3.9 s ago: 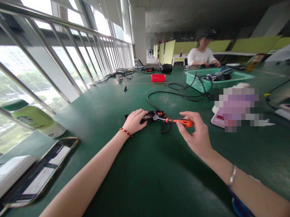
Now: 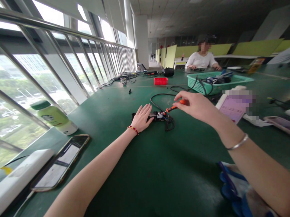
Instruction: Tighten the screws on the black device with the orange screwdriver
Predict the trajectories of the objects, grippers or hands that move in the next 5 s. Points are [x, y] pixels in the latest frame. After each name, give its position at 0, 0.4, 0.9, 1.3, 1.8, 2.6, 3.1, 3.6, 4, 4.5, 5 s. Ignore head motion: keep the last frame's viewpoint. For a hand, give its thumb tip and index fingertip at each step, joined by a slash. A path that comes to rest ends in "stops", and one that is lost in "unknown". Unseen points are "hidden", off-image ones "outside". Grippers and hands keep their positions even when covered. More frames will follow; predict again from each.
left hand: [153, 117]/[153, 107] [153, 113]/[147, 98] [141, 110]/[148, 100] [144, 100]/[149, 89] [134, 72]/[131, 72] [130, 71]/[143, 78] [152, 105]/[152, 101] [153, 115]/[152, 113] stops

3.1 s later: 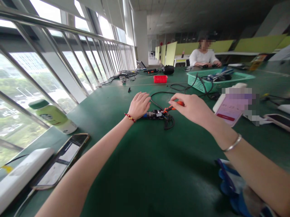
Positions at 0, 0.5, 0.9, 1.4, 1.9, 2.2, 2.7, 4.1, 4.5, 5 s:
left hand: [151, 103]/[151, 100] [152, 113]/[151, 112] stops
right hand: [171, 104]/[171, 104] [172, 103]/[171, 100] [172, 103]/[172, 101] [172, 106]/[171, 98] [173, 104]/[171, 99] [171, 105]/[173, 107] [171, 104]/[172, 104] [168, 103]/[171, 109] [170, 104]/[170, 100] [170, 104]/[171, 101]

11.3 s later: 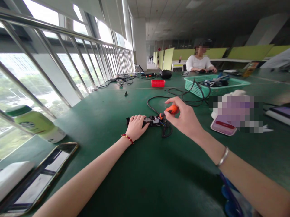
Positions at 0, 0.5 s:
right hand: [166, 113]/[165, 106] [169, 106]/[169, 106]

